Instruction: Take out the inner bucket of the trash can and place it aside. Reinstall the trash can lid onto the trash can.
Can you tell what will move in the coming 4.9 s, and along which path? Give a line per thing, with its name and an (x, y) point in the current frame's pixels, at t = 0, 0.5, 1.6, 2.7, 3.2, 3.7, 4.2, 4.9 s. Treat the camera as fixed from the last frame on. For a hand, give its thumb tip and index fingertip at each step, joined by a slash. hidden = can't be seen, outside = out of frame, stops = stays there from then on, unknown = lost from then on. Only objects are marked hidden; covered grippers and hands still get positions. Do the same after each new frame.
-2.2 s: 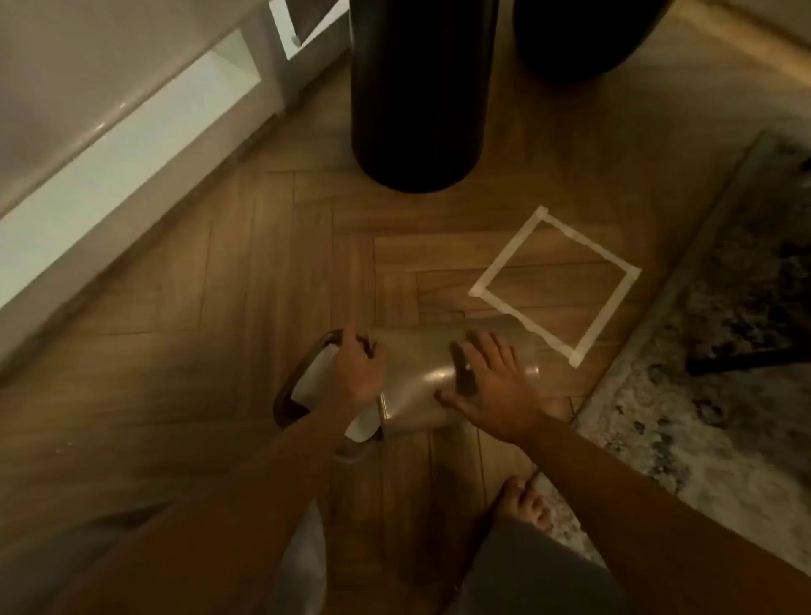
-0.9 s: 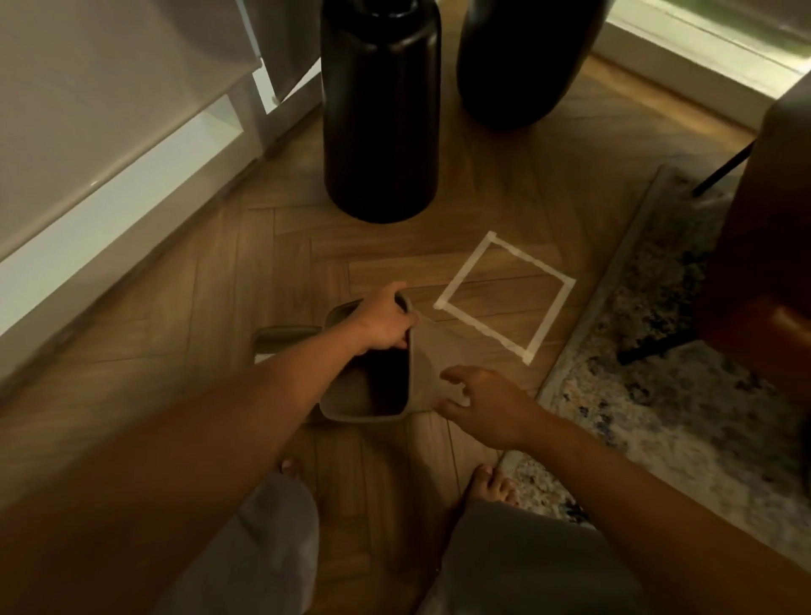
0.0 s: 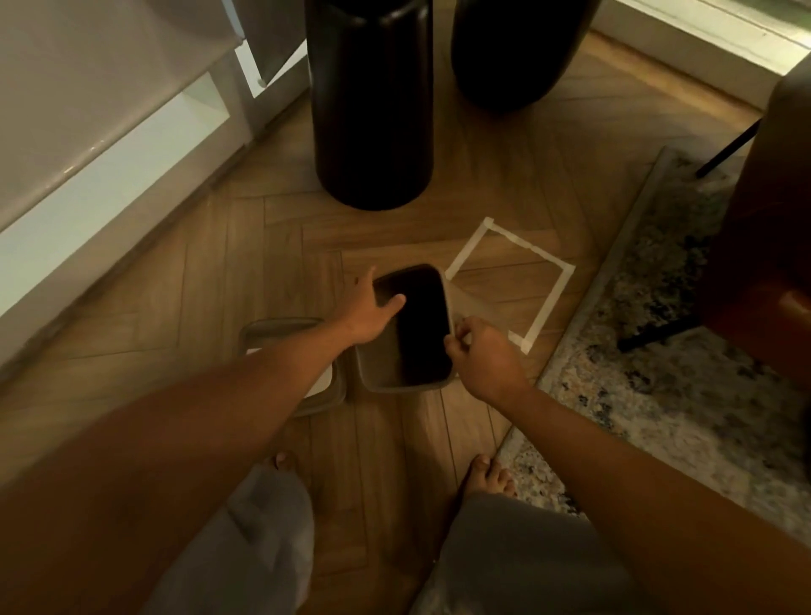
taupe plastic trash can body: (421, 331) (424, 328) (462, 365) (474, 417) stops
taupe trash can lid with white swing flap: (294, 365) (294, 365) (294, 365) (245, 358) (265, 353) (217, 271) (205, 216) (466, 301)
left hand: (403, 294)/(372, 266) (391, 306)/(384, 279) (419, 323)/(418, 291) (240, 358)/(244, 358) (263, 343)/(261, 336) (241, 240)/(240, 251) (230, 186)/(237, 182) (384, 223)/(391, 229)
right hand: (450, 336)/(456, 344) (482, 334)/(485, 339) (503, 362)/(521, 362) (298, 321)/(298, 321) (299, 378)/(304, 375) (275, 295)/(270, 299) (395, 186)/(375, 208) (549, 238)/(524, 230)

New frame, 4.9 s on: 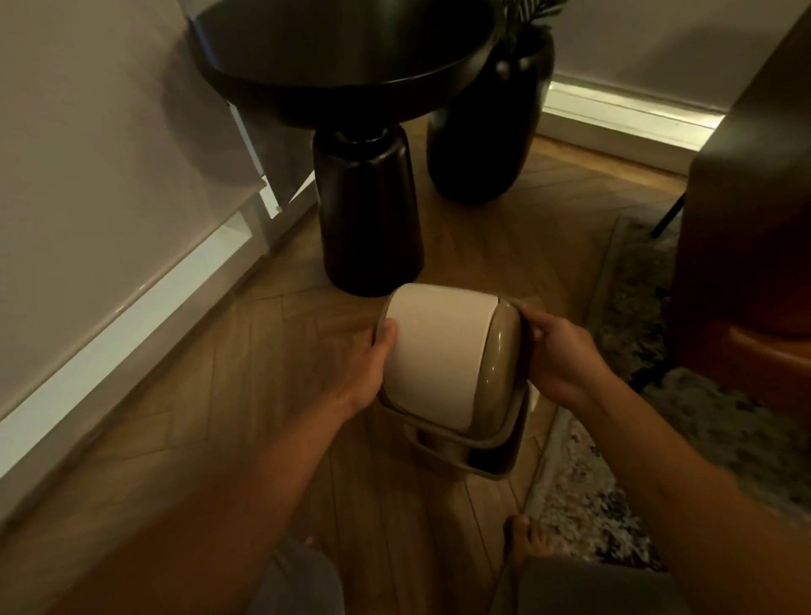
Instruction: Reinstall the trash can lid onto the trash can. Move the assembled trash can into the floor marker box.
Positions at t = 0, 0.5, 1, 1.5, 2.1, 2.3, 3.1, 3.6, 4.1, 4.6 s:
taupe plastic trash can body: (466, 451) (466, 451) (466, 451) (466, 451) (466, 451) (466, 451) (477, 450) (482, 440) (486, 417) (485, 406)
taupe trash can lid with white swing flap: (450, 361) (457, 339) (459, 364) (472, 384) (471, 403) (471, 403) (473, 399) (477, 399) (481, 391) (482, 381)
left hand: (391, 313)/(395, 315) (389, 307)/(397, 309) (415, 345)/(410, 347) (437, 370)/(423, 372) (434, 384)/(421, 372) (433, 384)/(419, 372) (446, 426)/(427, 349) (463, 425)/(428, 362) (455, 397)/(430, 358) (452, 377)/(432, 354)
right hand: (517, 309)/(498, 305) (493, 345)/(521, 298) (493, 364)/(501, 345) (508, 378)/(510, 374) (500, 420)/(504, 405) (498, 429)/(503, 409) (489, 456)/(526, 388) (487, 441)/(539, 397) (490, 427)/(544, 390) (489, 420)/(543, 385)

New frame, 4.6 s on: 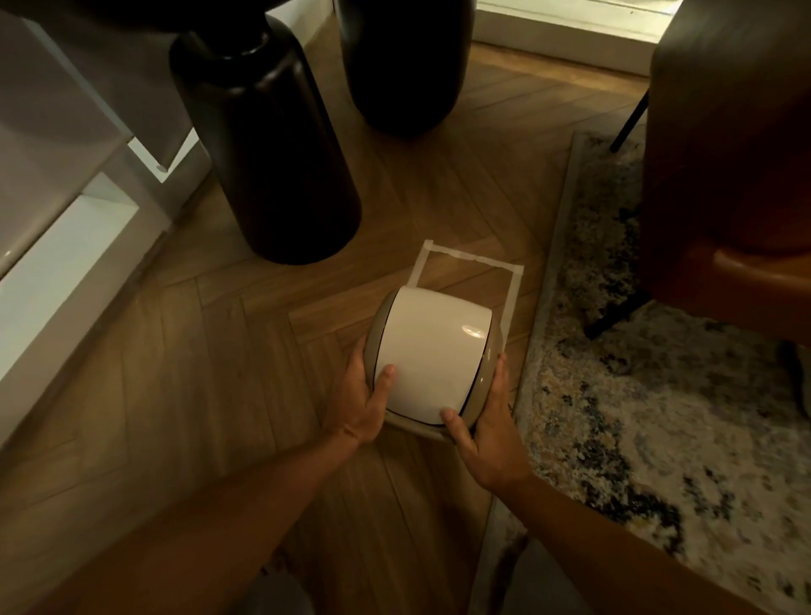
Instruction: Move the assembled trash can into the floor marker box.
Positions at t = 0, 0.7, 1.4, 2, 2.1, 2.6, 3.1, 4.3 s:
taupe plastic trash can body: (416, 431) (437, 361) (447, 282) (458, 220) (459, 213) (468, 197) (473, 198) (486, 235)
taupe trash can lid with white swing flap: (432, 358) (442, 319) (458, 254) (470, 184) (470, 181) (474, 159) (475, 159) (487, 196)
left hand: (393, 360)/(370, 332) (408, 331)/(377, 302) (430, 266)/(399, 245) (439, 199)/(412, 185) (442, 189)/(414, 178) (456, 170)/(430, 155) (456, 172)/(433, 155) (461, 245)/(441, 187)
right hand: (444, 405)/(504, 352) (455, 364)/(502, 298) (469, 300)/(512, 248) (481, 229)/(511, 187) (482, 219)/(509, 180) (490, 193)/(518, 161) (489, 198)/(509, 162) (505, 241)/(528, 198)

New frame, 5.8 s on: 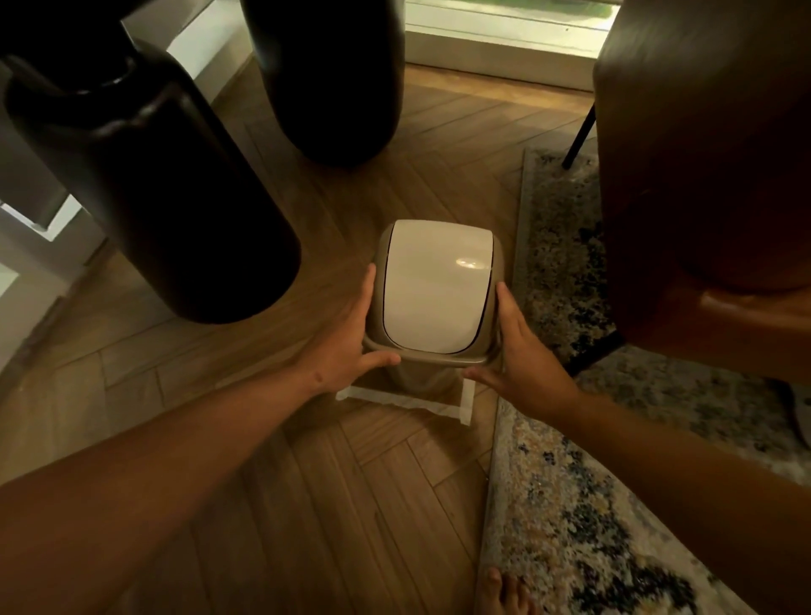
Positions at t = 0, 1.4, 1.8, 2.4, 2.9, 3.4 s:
taupe plastic trash can body: (427, 375) (416, 342) (412, 341) (413, 344) stops
taupe trash can lid with white swing flap: (436, 288) (429, 257) stops
left hand: (404, 357)/(370, 261) (397, 329)/(376, 212) (404, 311)/(354, 228) (392, 325)/(372, 252) stops
right hand: (461, 371)/(502, 277) (432, 330)/(493, 221) (429, 338)/(489, 258) (438, 337)/(477, 266) (447, 337)/(486, 263) (449, 343)/(485, 267)

